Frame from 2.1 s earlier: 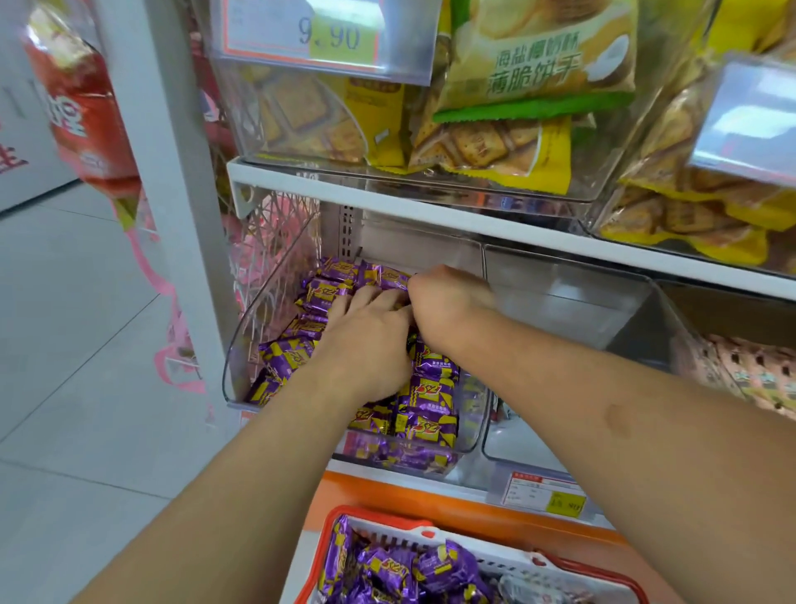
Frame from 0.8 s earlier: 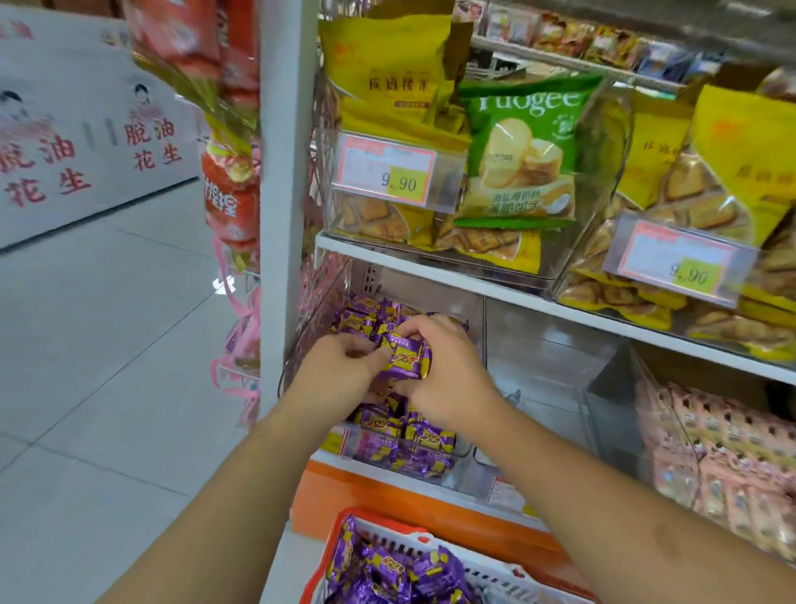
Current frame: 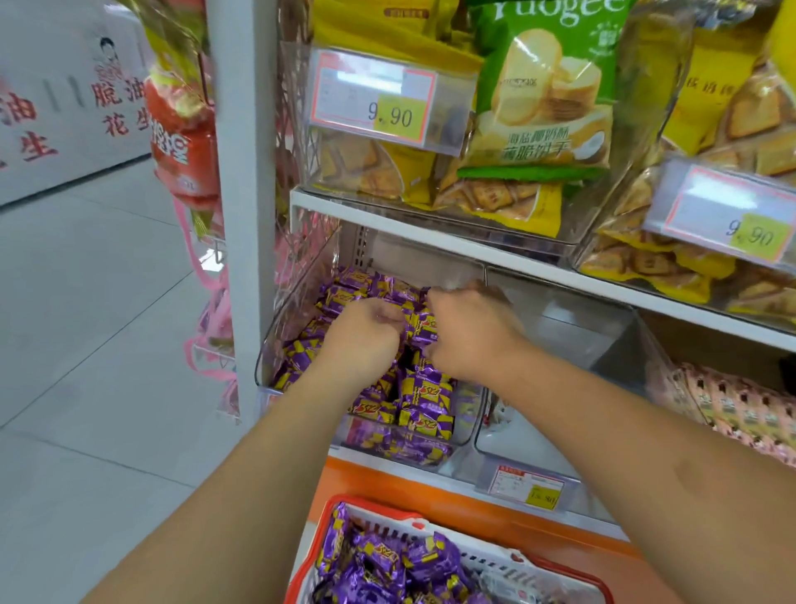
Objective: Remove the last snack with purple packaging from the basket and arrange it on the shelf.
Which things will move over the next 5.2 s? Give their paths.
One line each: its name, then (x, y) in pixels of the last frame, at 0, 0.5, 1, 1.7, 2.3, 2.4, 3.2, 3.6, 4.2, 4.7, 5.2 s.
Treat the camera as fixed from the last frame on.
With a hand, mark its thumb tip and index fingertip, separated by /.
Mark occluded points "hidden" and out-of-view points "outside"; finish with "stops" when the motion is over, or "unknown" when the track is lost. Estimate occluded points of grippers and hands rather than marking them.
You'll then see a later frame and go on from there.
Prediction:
purple and yellow snack packet: (423, 329) (423, 350) (418, 355) hidden hidden hidden hidden hidden hidden (439, 363) (439, 363)
purple and yellow snack packet: hidden hidden hidden (370, 333) (375, 339) (376, 331) (378, 334) (383, 335) (385, 341) stops
left hand: (402, 325)/(410, 320) (401, 364)/(421, 355) (379, 360)/(414, 344) (339, 321)/(339, 338) (361, 340)/(370, 314) (366, 333)/(353, 306) (365, 356)/(356, 348) (381, 350)/(362, 344) (384, 355)/(394, 345) (420, 601)/(435, 587) outside/(424, 559)
right hand: (429, 347)/(438, 314) (443, 357)/(445, 351) (437, 357)/(434, 355) (338, 343)/(378, 361) (385, 368)/(378, 326) (386, 359)/(390, 331) (390, 340)/(384, 293) (388, 349)/(393, 301) (434, 386)/(418, 371) outside outside/(484, 573)

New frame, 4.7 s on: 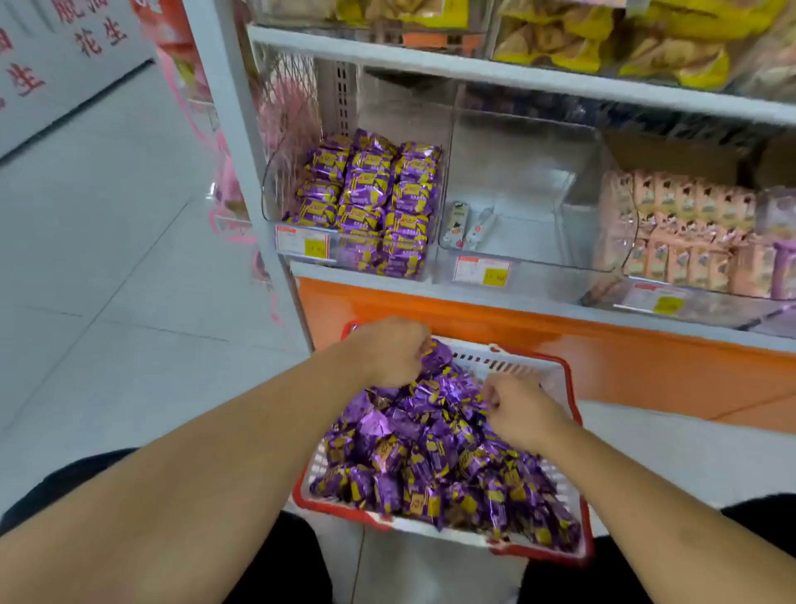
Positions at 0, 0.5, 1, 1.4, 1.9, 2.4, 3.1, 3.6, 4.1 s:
handful of purple snack packets: hidden (440, 391) (427, 381) (429, 394) (440, 383) (436, 306) (372, 133) (361, 144) hidden
left hand: (407, 357)/(420, 353) (415, 431)/(420, 357) (405, 413)/(404, 356) (402, 411)/(420, 365) (420, 404)/(433, 365) (413, 309)/(425, 269) (367, 162)/(361, 106) (349, 168)/(340, 90) (337, 155)/(349, 170)
right hand: (503, 418)/(491, 412) (476, 442)/(467, 363) (445, 423)/(439, 354) (443, 425)/(426, 358) (440, 401)/(434, 361) (452, 344)/(447, 304) (380, 146)/(391, 132) (375, 165)/(399, 118) (358, 198)/(356, 171)

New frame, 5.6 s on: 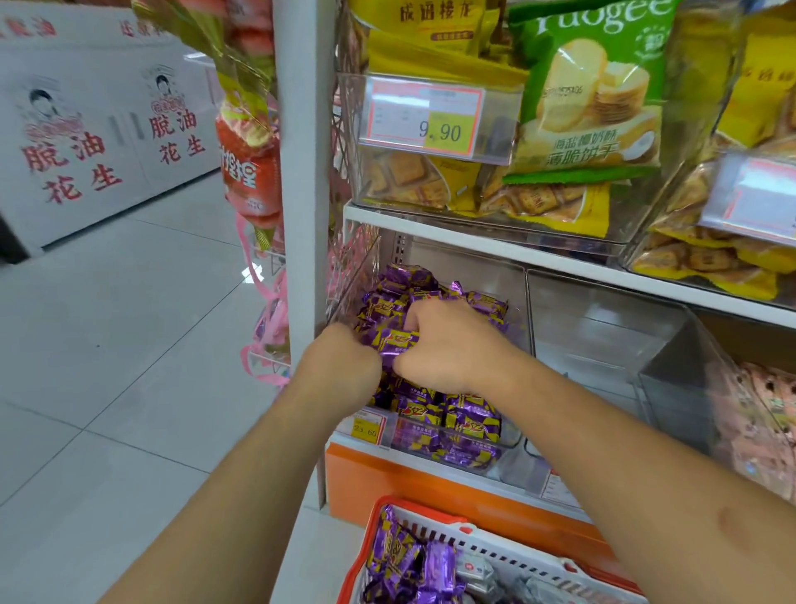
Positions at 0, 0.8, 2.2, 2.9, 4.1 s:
purple and yellow snack packet: (394, 345) (373, 336) (379, 322) (379, 314) (376, 324)
left hand: (353, 359)/(364, 362) (361, 370)/(372, 349) (387, 362)/(388, 334) (397, 358)/(384, 322) (473, 384)/(437, 358)
right hand: (408, 362)/(415, 347) (390, 348)/(356, 327) (409, 348)/(393, 314) (403, 326)/(388, 294) (461, 335)/(479, 305)

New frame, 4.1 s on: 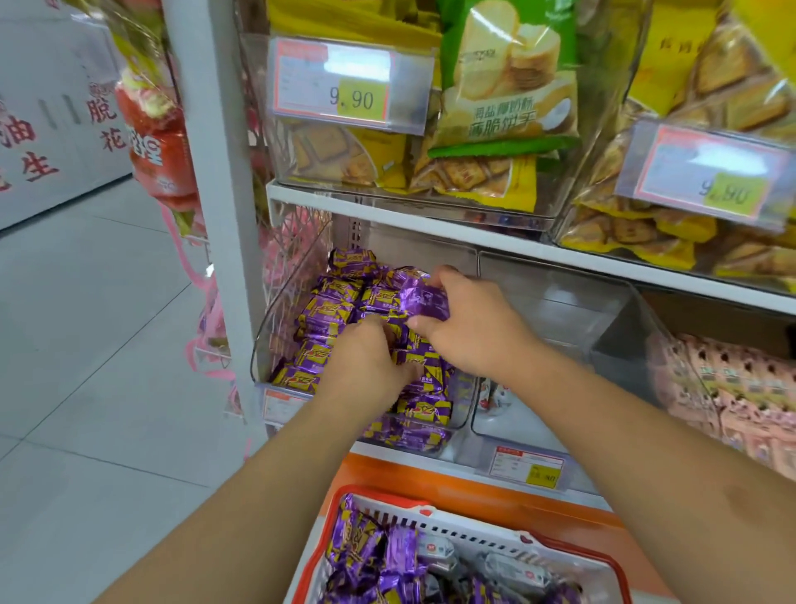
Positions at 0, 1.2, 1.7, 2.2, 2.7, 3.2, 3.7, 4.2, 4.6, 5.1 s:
purple and yellow snack packet: (424, 300) (378, 318) (378, 326) (378, 326) (378, 326) hidden hidden hidden hidden hidden
purple and yellow snack packet: hidden hidden hidden hidden hidden (376, 328) (350, 327) (331, 344) hidden hidden
left hand: (424, 368)/(389, 344) (366, 311)/(347, 319) (365, 349)/(336, 364) (368, 349)/(344, 369) (335, 357)/(336, 366) (350, 324)/(350, 337) (299, 341)/(303, 344) (318, 370)/(318, 366) (328, 364)/(335, 375) (349, 373)/(353, 347)
right hand: (409, 318)/(428, 287) (392, 347)/(391, 286) (422, 385)/(403, 352) (416, 352)/(417, 332) (430, 322)/(433, 290) (381, 358)/(362, 297) (368, 349)/(366, 320) (324, 360)/(319, 342) (372, 382)/(361, 344) (372, 364)/(375, 344)

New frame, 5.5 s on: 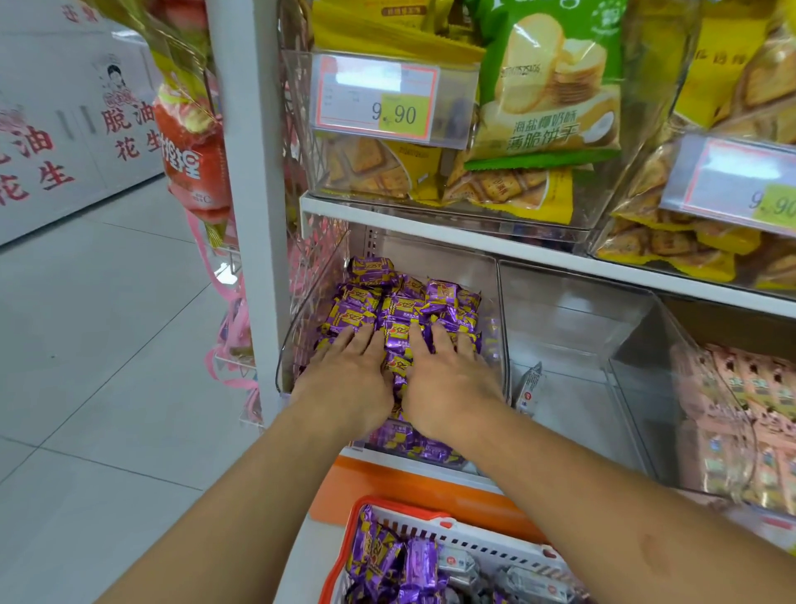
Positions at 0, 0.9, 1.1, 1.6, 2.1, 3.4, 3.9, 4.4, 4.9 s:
purple and yellow snack packet: (442, 296) (410, 300) (421, 349) (433, 380) (444, 409) (470, 425) stops
left hand: (389, 363)/(379, 324) (379, 330)/(384, 322) (388, 330)/(389, 341) (406, 371)/(408, 376) (421, 406)/(418, 423) outside outside outside outside
right hand: (410, 381)/(416, 318) (422, 319)/(398, 300) (424, 374)/(401, 367) (428, 402)/(425, 362) (469, 407)/(457, 402) outside outside outside outside/(478, 568)

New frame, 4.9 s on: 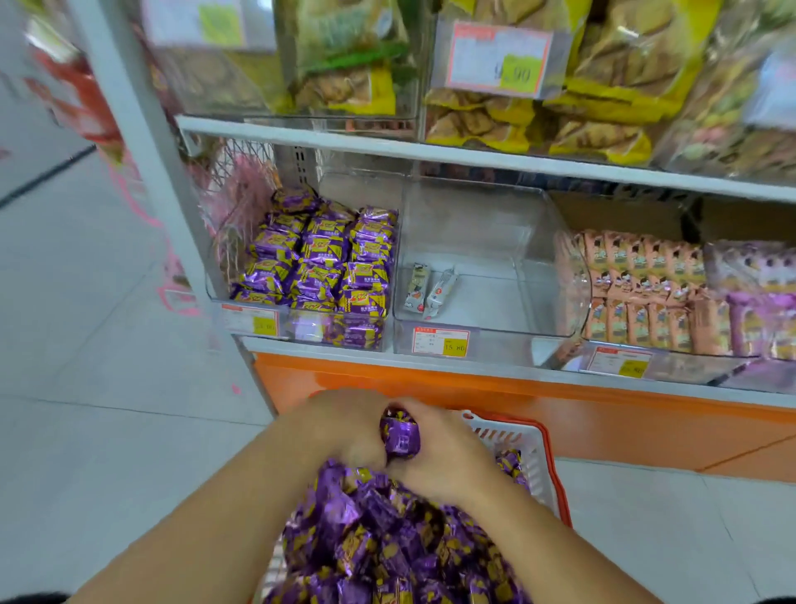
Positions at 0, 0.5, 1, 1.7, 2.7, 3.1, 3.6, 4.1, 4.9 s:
handful of purple snack packets: (399, 433) (306, 225) (299, 238) hidden hidden hidden hidden hidden hidden
purple and yellow snack packet: hidden hidden hidden (272, 213) (270, 245) (295, 246) (295, 246) (295, 246) hidden
purple and yellow snack packet: hidden hidden hidden hidden hidden hidden (337, 266) (341, 256) (294, 238)
left hand: (379, 468)/(386, 440) (313, 258)/(304, 222) (280, 266)/(277, 214) (262, 221)/(277, 228) (255, 235)/(247, 237) (303, 275)/(283, 264) (304, 285)/(275, 272) (308, 279)/(288, 293) (266, 216)/(268, 220)
right hand: (377, 466)/(379, 407) (314, 257)/(306, 207) (331, 272)/(313, 192) (287, 247)/(274, 174) (304, 265)/(297, 238) (343, 249)/(330, 220) (366, 263)/(339, 252) (349, 272)/(343, 242) (300, 242)/(309, 243)

